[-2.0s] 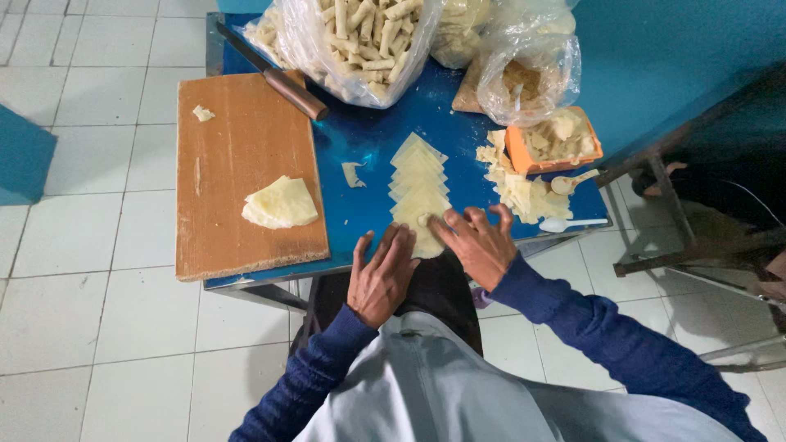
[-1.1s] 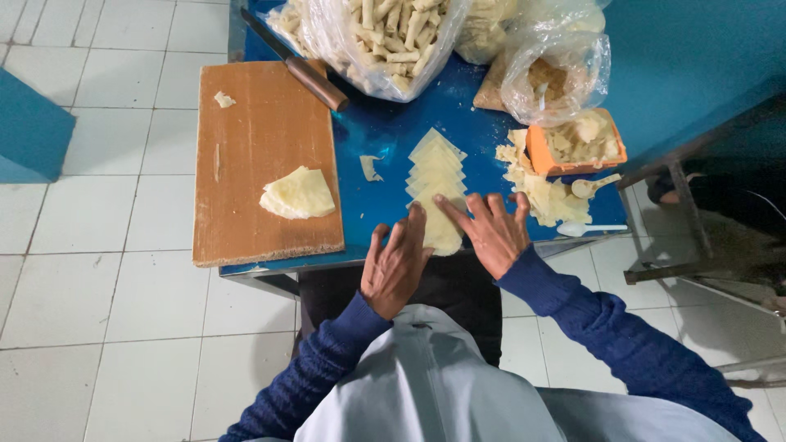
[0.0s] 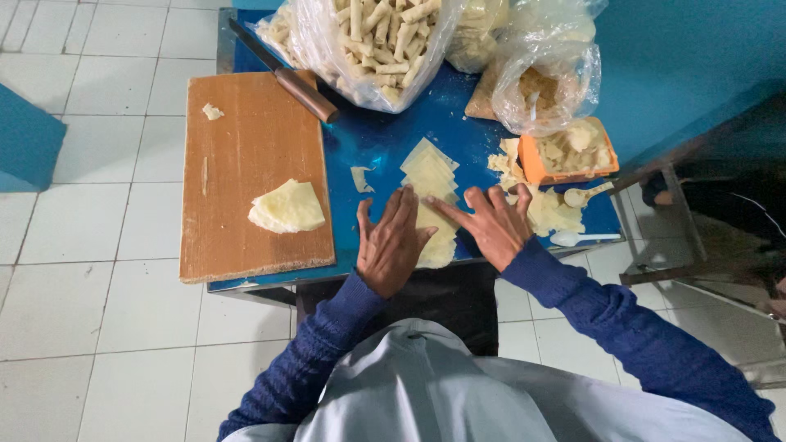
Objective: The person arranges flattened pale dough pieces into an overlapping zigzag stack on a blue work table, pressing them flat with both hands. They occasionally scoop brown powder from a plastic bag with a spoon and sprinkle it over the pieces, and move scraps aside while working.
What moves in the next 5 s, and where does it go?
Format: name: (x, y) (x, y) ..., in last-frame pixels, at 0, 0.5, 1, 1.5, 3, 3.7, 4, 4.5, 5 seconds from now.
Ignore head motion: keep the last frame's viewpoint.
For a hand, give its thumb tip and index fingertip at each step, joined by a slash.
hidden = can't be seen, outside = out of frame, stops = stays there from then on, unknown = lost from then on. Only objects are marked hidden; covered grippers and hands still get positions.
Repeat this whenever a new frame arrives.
left hand: (435, 231)/(415, 190) (435, 239)/(418, 190) (438, 211)/(419, 172) (437, 211)/(419, 175) (427, 205)/(413, 175) (433, 202)/(418, 169) (436, 204)/(419, 169) (434, 203)/(416, 169) (428, 197)/(415, 173)
right hand: (483, 211)/(433, 197) (477, 195)/(433, 177) (474, 190)/(431, 168) (482, 187)/(433, 171) (580, 172)/(567, 166) (466, 165)/(432, 152) (472, 167)/(428, 159) (476, 156)/(433, 136) (527, 123)/(504, 113)

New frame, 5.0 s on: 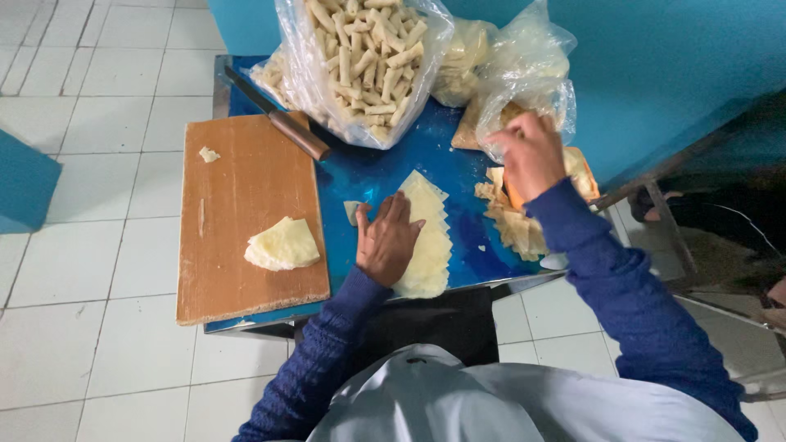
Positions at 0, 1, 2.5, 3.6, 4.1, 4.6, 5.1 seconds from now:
white plastic spoon: (524, 132) (538, 122) (453, 276) (549, 189) (543, 130) stops
left hand: (421, 224)/(407, 202) (394, 278)/(383, 278) (400, 276)/(389, 255) (414, 304)/(409, 269) (410, 288)/(407, 275) (410, 291)/(410, 276) (405, 287)/(413, 275)
right hand: (512, 150)/(489, 142) (548, 119)/(548, 117) (483, 278)/(475, 271) (572, 208)/(570, 197) (496, 242)/(483, 240) (439, 298)/(442, 278) (436, 281)/(440, 281)

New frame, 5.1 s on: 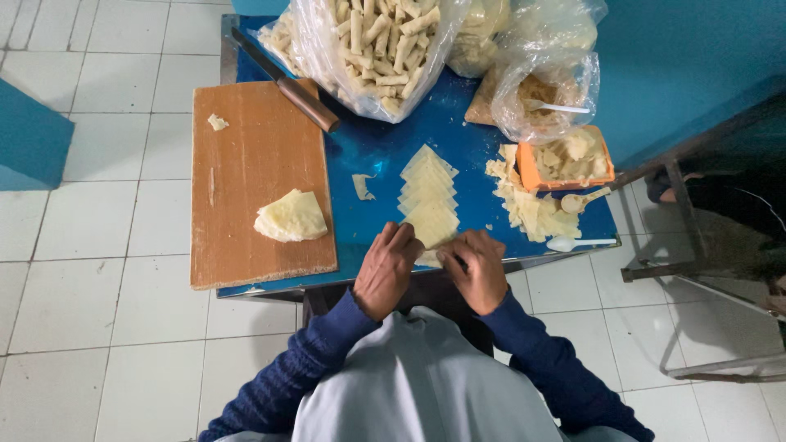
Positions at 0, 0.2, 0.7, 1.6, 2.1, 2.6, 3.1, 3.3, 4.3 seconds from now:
left hand: (410, 261)/(418, 250) (414, 253)/(422, 245) (420, 262)/(417, 257) (422, 259)/(423, 244) (419, 267)/(418, 250) (418, 279)/(426, 256) (422, 278)/(438, 254) (412, 276)/(423, 251) (397, 256)/(394, 248)
right hand: (441, 255)/(446, 256) (438, 253)/(437, 248) (434, 262)/(436, 255) (432, 257)/(435, 249) (451, 262)/(432, 241) (428, 241)/(420, 205) (467, 16)/outside (493, 57)/(490, 25) (568, 125)/(563, 115)

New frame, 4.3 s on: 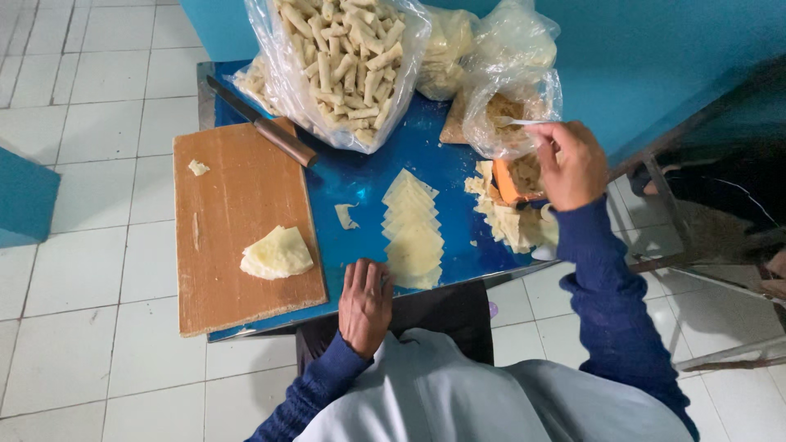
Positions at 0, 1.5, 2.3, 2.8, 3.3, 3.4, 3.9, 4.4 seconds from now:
white plastic spoon: (524, 123) (524, 149) (517, 127) (515, 129) (524, 128) (524, 128) (452, 260) (443, 274)
right hand: (540, 136)/(534, 127) (459, 284)/(457, 289) (539, 123)/(543, 117) (527, 125)/(526, 126) (541, 134)/(541, 128) (547, 139)/(543, 131) (489, 269)/(481, 263) (480, 299)/(467, 279)

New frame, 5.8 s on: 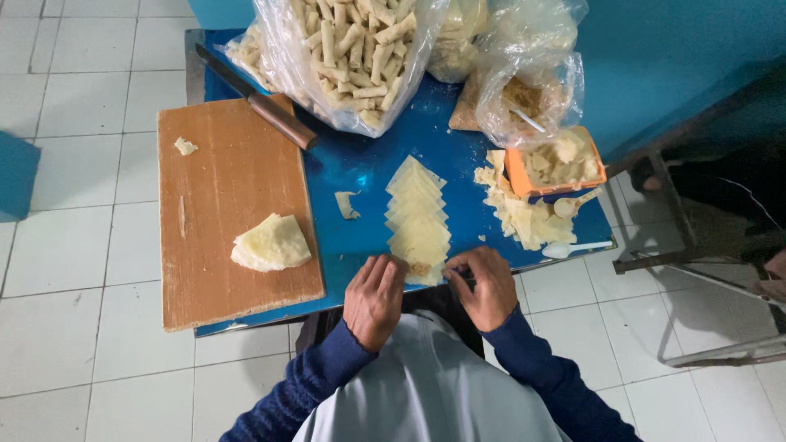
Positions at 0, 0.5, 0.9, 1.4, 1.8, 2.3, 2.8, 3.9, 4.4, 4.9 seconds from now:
left hand: (399, 278)/(404, 268) (411, 269)/(413, 260) (418, 285)/(415, 259) (413, 254)/(414, 252) (416, 266)/(414, 257) (414, 255)/(414, 251) (404, 263)/(418, 249) (388, 284)/(404, 260) (390, 284)/(404, 262) (412, 259)/(411, 250)
right hand: (450, 272)/(455, 265) (447, 272)/(443, 258) (437, 279)/(438, 266) (438, 254)/(432, 246) (437, 262)/(431, 253) (429, 260)/(431, 251) (432, 248)/(434, 244) (428, 247)/(428, 243) (428, 247)/(429, 244) (431, 255)/(430, 242)

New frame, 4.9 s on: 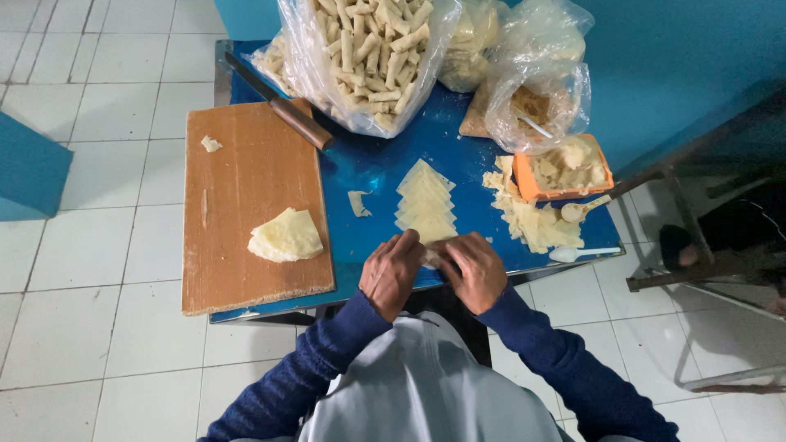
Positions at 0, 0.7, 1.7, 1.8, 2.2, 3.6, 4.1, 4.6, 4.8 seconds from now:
white plastic spoon: (534, 125) (534, 125) (534, 125) (534, 125) hidden (544, 120) (455, 237) (443, 254) (447, 254)
thin pale dough wrapper: (431, 252) (430, 252) (423, 233) (423, 234) (425, 74) hidden hidden hidden hidden
left hand: (420, 262)/(420, 253) (409, 278)/(420, 255) (429, 296)/(423, 266) (431, 296)/(427, 261) (433, 295)/(434, 256) (406, 252)/(400, 251) (404, 253)/(396, 235) (402, 255)/(408, 241) (405, 247)/(407, 237)
right hand: (439, 259)/(438, 246) (444, 261)/(436, 247) (446, 235)/(424, 200) (432, 238)/(421, 206) (454, 85)/(451, 55) (562, 128)/(560, 120) (488, 243)/(481, 239) (479, 268)/(464, 255) (485, 271)/(471, 256)

